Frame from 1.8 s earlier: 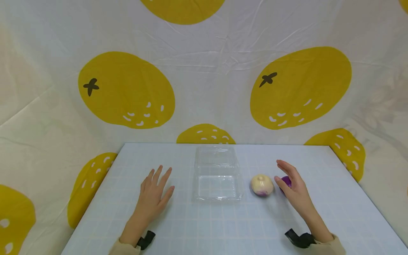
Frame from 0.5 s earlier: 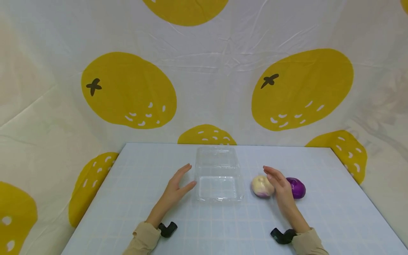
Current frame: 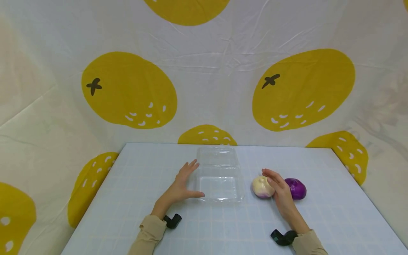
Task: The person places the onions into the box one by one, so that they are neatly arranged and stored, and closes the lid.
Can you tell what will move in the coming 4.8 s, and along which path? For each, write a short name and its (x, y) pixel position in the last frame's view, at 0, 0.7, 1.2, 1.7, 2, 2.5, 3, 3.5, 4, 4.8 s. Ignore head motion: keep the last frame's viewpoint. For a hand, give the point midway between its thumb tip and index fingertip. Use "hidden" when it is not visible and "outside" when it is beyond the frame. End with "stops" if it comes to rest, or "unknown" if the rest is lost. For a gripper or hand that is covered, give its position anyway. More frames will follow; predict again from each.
white onion: (263, 187) (263, 187) (263, 187) (263, 187) (262, 187) (262, 186) (261, 184) (259, 183) (257, 182) (247, 176)
right hand: (268, 175) (265, 179) (261, 183) (261, 184) (261, 184) (260, 183) (260, 181) (257, 181) (256, 180) (246, 173)

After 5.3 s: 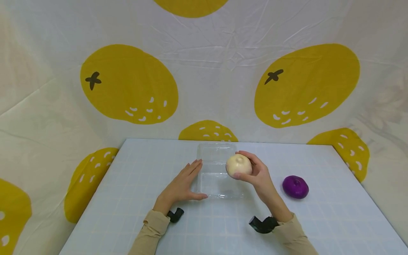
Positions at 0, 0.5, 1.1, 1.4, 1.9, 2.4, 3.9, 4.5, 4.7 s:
white onion: (239, 166) (225, 163) (214, 169) (212, 172) (209, 176) stops
right hand: (237, 164) (223, 160) (212, 166) (210, 171) (208, 175) (208, 177) (225, 166) (258, 156) (270, 156)

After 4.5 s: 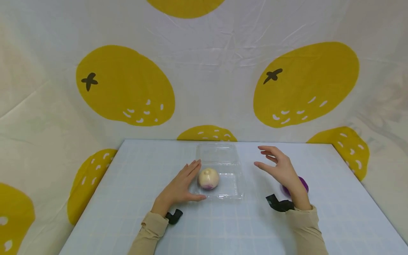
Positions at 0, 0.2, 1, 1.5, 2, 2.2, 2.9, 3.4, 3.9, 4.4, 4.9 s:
purple onion: (295, 187) (295, 187) (295, 187) (294, 186) (294, 185) (292, 183) (282, 178) (276, 174) (269, 170) (256, 167) (239, 172)
right hand: (258, 156) (270, 156) (297, 174) (293, 182) (293, 181) (291, 179) (281, 174) (274, 171) (267, 167) (254, 164) (235, 170)

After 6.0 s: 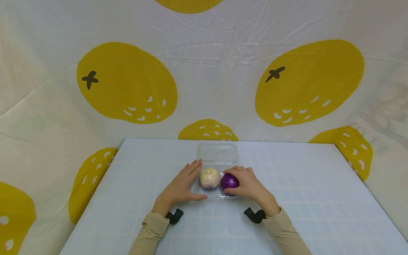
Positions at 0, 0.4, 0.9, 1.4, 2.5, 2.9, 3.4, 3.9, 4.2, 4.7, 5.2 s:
right hand: (224, 184) (224, 183) (225, 180) (236, 162) (243, 161) (242, 163) (241, 163) (241, 164) (242, 164) (246, 155) (249, 151)

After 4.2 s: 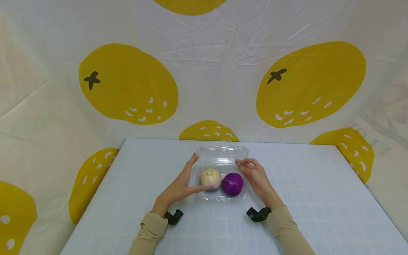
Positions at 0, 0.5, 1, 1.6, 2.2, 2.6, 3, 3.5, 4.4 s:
clear plastic box with hinged lid: (221, 173) (223, 173) (222, 174) (222, 181) stops
left hand: (199, 171) (199, 169) (195, 164) (194, 172) (195, 191) (201, 204) stops
right hand: (242, 165) (247, 156) (250, 152) (250, 171) (251, 190) (247, 202) stops

